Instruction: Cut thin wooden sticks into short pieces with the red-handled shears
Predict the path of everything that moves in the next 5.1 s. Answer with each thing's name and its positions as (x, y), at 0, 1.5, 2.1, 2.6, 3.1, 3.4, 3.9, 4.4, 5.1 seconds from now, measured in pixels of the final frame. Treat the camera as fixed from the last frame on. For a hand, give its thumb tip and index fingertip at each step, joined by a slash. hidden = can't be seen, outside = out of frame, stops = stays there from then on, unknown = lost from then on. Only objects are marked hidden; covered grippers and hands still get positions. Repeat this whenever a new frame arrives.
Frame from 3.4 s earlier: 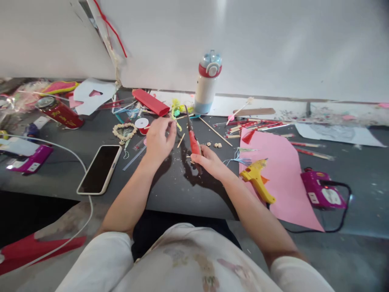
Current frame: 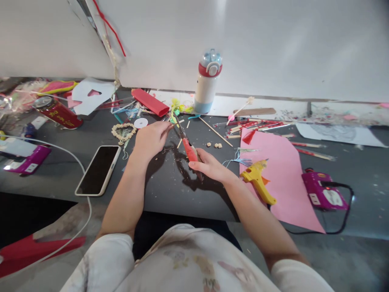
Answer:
red-handled shears: hidden (194, 136) (193, 137) (197, 133) (205, 130) (206, 130) (205, 130) (205, 131) (203, 132)
left hand: (170, 127)/(172, 127) (202, 145)/(198, 141) (202, 143)/(196, 145) (196, 139)/(193, 143) (176, 117)/(176, 117) (176, 117)/(174, 115) (177, 118)/(175, 113) (172, 109)/(170, 111) (160, 127)/(160, 133)

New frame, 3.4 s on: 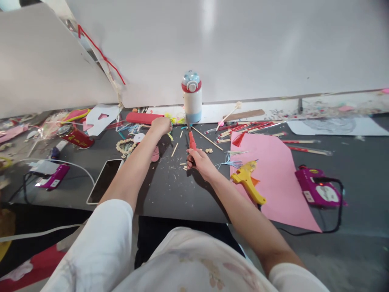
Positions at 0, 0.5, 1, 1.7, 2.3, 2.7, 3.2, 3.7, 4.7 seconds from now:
left hand: (170, 129)/(169, 127) (172, 129)/(170, 125) (166, 123)/(164, 125) (152, 140)/(152, 146) (147, 149)/(137, 157) (152, 148)/(142, 156) (163, 133)/(165, 132) (170, 126)/(167, 127) (165, 124)/(166, 125)

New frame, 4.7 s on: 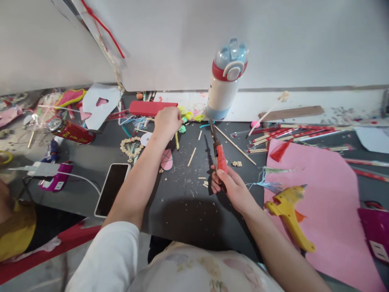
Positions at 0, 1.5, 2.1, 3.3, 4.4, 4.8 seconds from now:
yellow-green pipe-cleaner flower: (184, 118) (184, 118) (184, 118) (179, 102) (183, 103) (183, 103)
left hand: (179, 120)/(180, 120) (188, 130)/(189, 131) (177, 121)/(176, 121) (172, 100)/(172, 99) (186, 124)/(186, 125) (185, 130)/(183, 129)
right hand: (216, 168)/(213, 169) (217, 170)/(212, 170) (217, 169)/(212, 170) (218, 169)/(213, 171) (216, 170)/(215, 175) (217, 169)/(220, 173)

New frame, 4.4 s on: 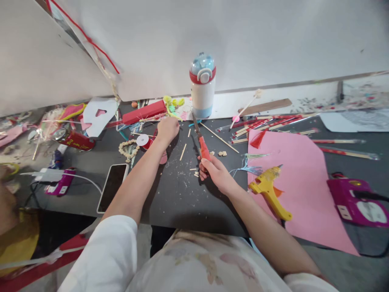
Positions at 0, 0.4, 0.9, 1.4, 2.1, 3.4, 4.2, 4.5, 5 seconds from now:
red-handled shears: (202, 144) (205, 142) (206, 144) (197, 148) (198, 148) (196, 150) (195, 148) (200, 144) (200, 143)
left hand: (176, 125)/(177, 126) (176, 130)/(174, 129) (194, 168)/(192, 167) (180, 169)/(171, 163) (151, 147)/(161, 164) (155, 146)/(158, 165) (167, 152)/(165, 170) (188, 157)/(183, 172) (196, 161)/(190, 175)
right hand: (201, 158)/(202, 164) (201, 156)/(205, 161) (201, 154)/(206, 160) (196, 164)/(200, 165) (197, 163)/(199, 164) (196, 165)/(198, 165) (193, 164)/(196, 164) (190, 173)/(199, 161) (191, 178)/(195, 163)

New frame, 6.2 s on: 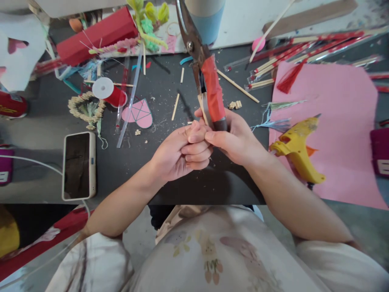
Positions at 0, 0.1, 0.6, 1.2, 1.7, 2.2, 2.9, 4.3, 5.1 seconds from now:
red-handled shears: (208, 72) (208, 72) (209, 72) (231, 52) (233, 50) (208, 74) (184, 103) (231, 82) (227, 84)
left hand: (199, 116)/(190, 140) (198, 116)/(189, 139) (196, 114)/(190, 138) (198, 136)/(201, 132) (200, 136)/(213, 134) (190, 114)/(196, 117) (194, 109)/(189, 118) (161, 113)/(165, 112) (174, 117)/(171, 120)
right hand: (200, 134)/(196, 119) (200, 133)/(196, 119) (199, 135)/(195, 118) (211, 117)/(206, 110) (213, 123)/(207, 110) (201, 120)/(203, 115) (198, 122)/(197, 121) (219, 103)/(217, 103) (217, 103)/(214, 104)

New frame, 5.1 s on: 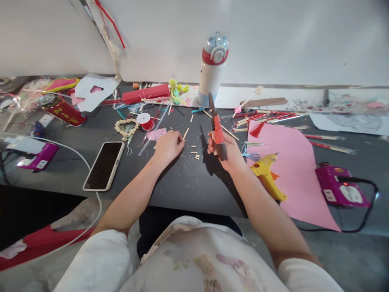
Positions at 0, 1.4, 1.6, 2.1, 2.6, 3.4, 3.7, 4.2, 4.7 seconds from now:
red-handled shears: (217, 126) (201, 135) (199, 136) (195, 139) (194, 139) (196, 143) stops
thin wooden stick: (185, 134) (179, 115) (176, 113) (172, 109) (173, 109) (172, 109) (173, 110) (174, 112) (177, 116)
left hand: (183, 141)/(181, 143) (171, 125)/(171, 125) (168, 124)/(168, 124) (168, 119)/(169, 116) (167, 119)/(169, 116) (165, 117)/(169, 115) (165, 118)/(169, 116) (165, 120)/(171, 118) (167, 122)/(173, 120)
right hand: (211, 134)/(210, 135) (204, 138)/(201, 139) (204, 140)/(200, 139) (203, 142)/(200, 140) (203, 143)/(200, 141) (196, 143)/(195, 146) (199, 144)/(197, 149) (198, 151)/(199, 153) (198, 151)/(199, 151)

